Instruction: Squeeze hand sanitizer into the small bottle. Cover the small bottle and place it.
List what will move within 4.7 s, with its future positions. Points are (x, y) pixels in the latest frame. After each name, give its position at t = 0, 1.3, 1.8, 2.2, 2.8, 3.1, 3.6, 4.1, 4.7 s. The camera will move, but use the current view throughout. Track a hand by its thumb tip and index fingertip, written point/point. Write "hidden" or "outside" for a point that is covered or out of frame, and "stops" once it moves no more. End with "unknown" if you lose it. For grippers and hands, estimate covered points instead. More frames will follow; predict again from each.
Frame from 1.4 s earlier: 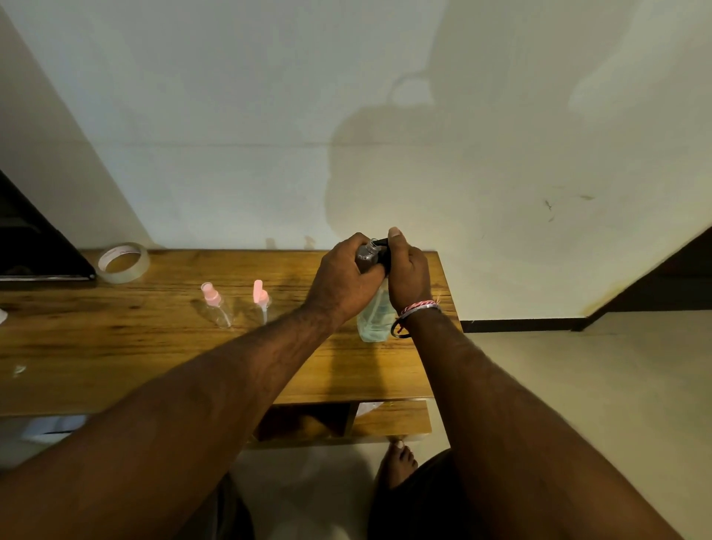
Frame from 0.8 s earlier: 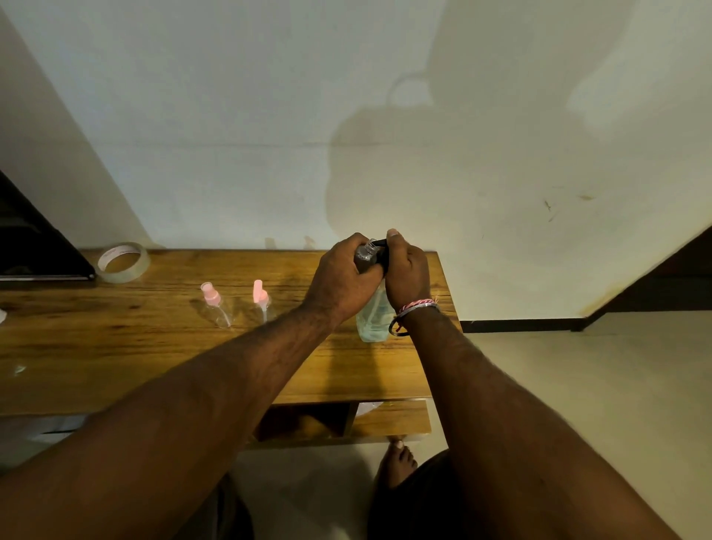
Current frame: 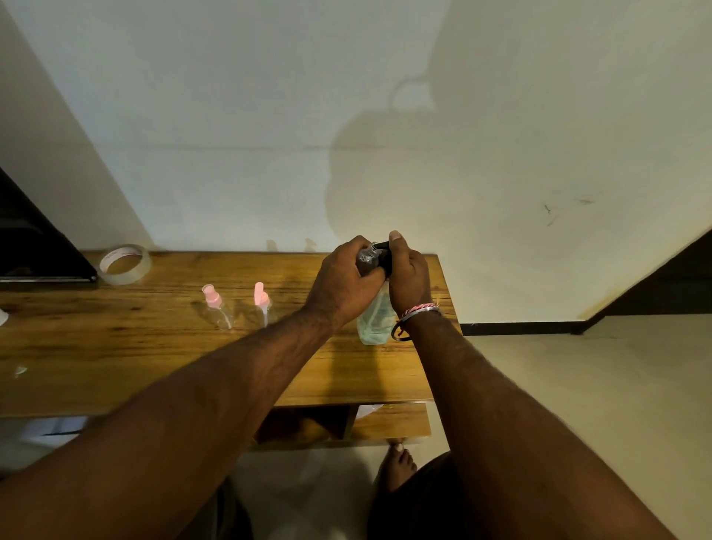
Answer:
small clear spray bottle: (366, 262) (359, 259) (342, 250) (280, 303) (240, 371) (246, 358) (247, 368) (271, 373) (265, 368)
white spray cap with tube: hidden hidden hidden hidden (269, 347) (274, 345) (294, 353) (336, 360) (330, 357)
left hand: (381, 265)/(377, 259) (371, 268)/(370, 257) (358, 258)/(353, 241) (306, 305)/(293, 286) (256, 375)/(244, 354) (263, 362)/(251, 343) (263, 372)/(252, 353) (285, 378)/(274, 356) (278, 373)/(269, 350)
right hand: (392, 232)/(369, 259) (393, 218)/(375, 239) (358, 206)/(365, 213) (311, 298)/(304, 280) (278, 372)/(277, 358) (273, 358)/(271, 343) (292, 362)/(287, 345) (330, 367)/(324, 350) (328, 365)/(319, 348)

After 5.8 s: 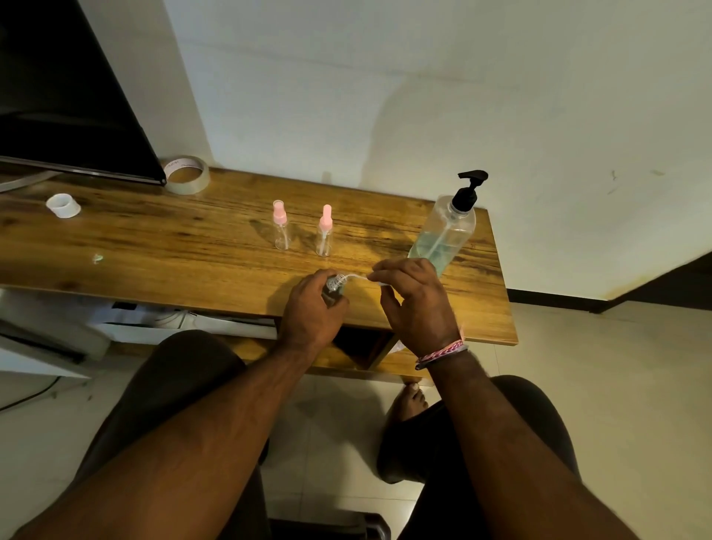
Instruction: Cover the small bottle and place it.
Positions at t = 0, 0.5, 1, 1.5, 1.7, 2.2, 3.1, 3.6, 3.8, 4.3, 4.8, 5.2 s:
small clear spray bottle: (332, 288) (347, 301) (348, 300) (345, 302) (349, 302) (348, 294) (351, 297) (355, 292) (356, 286) (356, 291) (353, 289) (348, 285)
white spray cap with tube: (377, 279) (366, 293) (369, 289) (367, 288) (371, 287) (363, 275) (365, 278) (367, 267) (368, 263) (371, 267) (366, 267) (359, 264)
left hand: (344, 296)/(334, 270) (359, 306)/(361, 289) (360, 309)/(364, 288) (358, 312)/(361, 282) (362, 310)/(362, 285) (363, 303)/(359, 280) (370, 297)/(367, 278) (367, 296)/(373, 276) (375, 291)/(371, 271) (373, 292)/(370, 270) (369, 291)/(366, 269) (365, 287)/(361, 265)
right hand: (388, 285)/(375, 274) (361, 299)/(355, 280) (360, 300)/(363, 283) (354, 293)/(364, 290) (348, 282)/(376, 300) (363, 289)/(366, 261) (351, 288)/(357, 285) (348, 278)/(370, 266) (363, 269)/(370, 242) (354, 276)/(377, 267) (353, 279)/(372, 270) (354, 275)/(357, 264)

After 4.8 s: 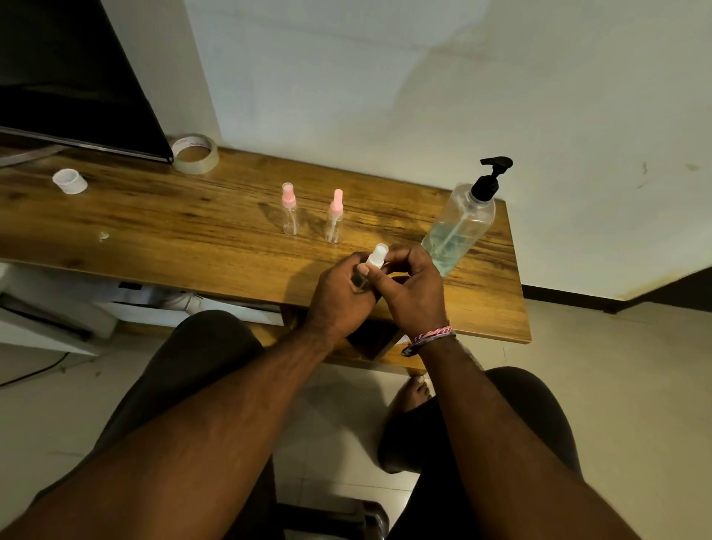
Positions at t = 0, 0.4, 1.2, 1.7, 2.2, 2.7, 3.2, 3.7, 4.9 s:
small clear spray bottle: (362, 278) (357, 274) (359, 277) (368, 274) (366, 274) (365, 276) (369, 274) (368, 268) (374, 216)
white spray cap with tube: (377, 256) (370, 253) (374, 255) (383, 252) (377, 249) (378, 253) (380, 249) (383, 245) (382, 195)
left hand: (378, 282)/(376, 258) (375, 277)/(371, 254) (379, 277)/(372, 251) (386, 280)/(381, 260) (383, 278)/(385, 274) (379, 282)/(380, 271) (385, 281)/(388, 270) (378, 272)/(380, 260) (366, 231)/(359, 230)
right hand: (363, 268)/(383, 260) (364, 264)/(368, 253) (365, 264)/(366, 252) (374, 262)/(374, 252) (371, 259)/(367, 250) (366, 265)/(364, 252) (371, 259)/(366, 246) (373, 257)/(371, 243) (362, 223)/(378, 207)

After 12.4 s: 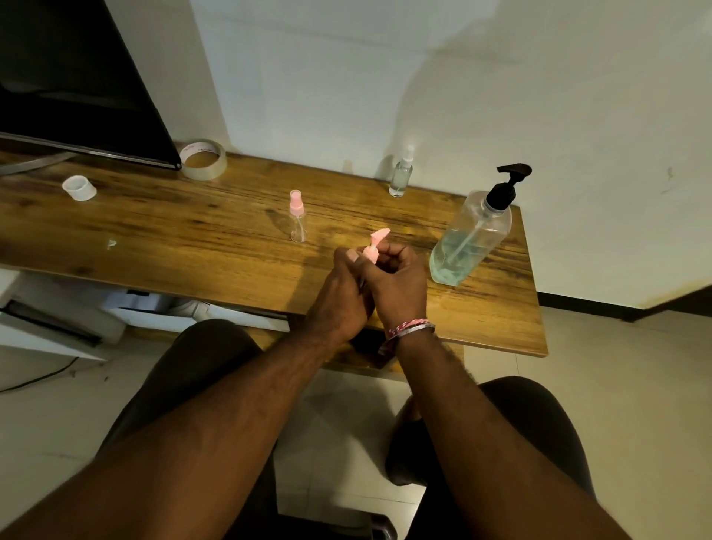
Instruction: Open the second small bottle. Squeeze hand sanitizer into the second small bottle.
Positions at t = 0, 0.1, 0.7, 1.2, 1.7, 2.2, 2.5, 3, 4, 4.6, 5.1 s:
small clear pump bottle: hidden (362, 278) (351, 265) (334, 254) (343, 255) (348, 255) (366, 257) (470, 216) (489, 180) (475, 177) (477, 171)
pink pump cap with tube: hidden (377, 247) (421, 233) (410, 258) (372, 270) (369, 270) (373, 273) (379, 278) stops

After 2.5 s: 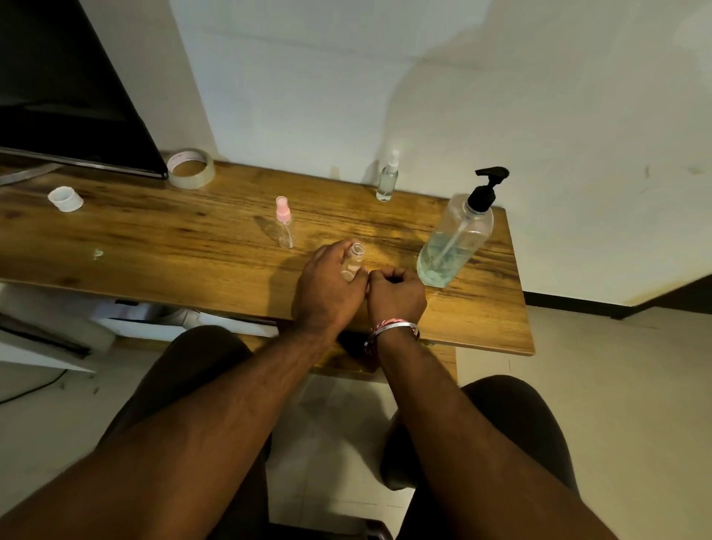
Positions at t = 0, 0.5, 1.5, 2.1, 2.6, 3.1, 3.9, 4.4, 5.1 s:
small clear pump bottle: (352, 262) (450, 219) (468, 184) (455, 181) (456, 176) (461, 181) (461, 185) (460, 180) (463, 178)
left hand: (363, 265)/(350, 236) (466, 226)/(449, 195) (477, 194)/(475, 172) (465, 184)/(464, 173) (466, 185)/(461, 165) (470, 191)/(467, 171) (467, 195)/(467, 174) (470, 187)/(467, 175) (471, 184)/(467, 176)
right hand: (375, 272)/(380, 273) (486, 230)/(486, 227) (513, 155)/(467, 182) (492, 163)/(453, 188) (491, 157)/(467, 185) (497, 160)/(453, 183) (498, 170)/(469, 190) (505, 160)/(455, 184) (494, 167)/(460, 188)

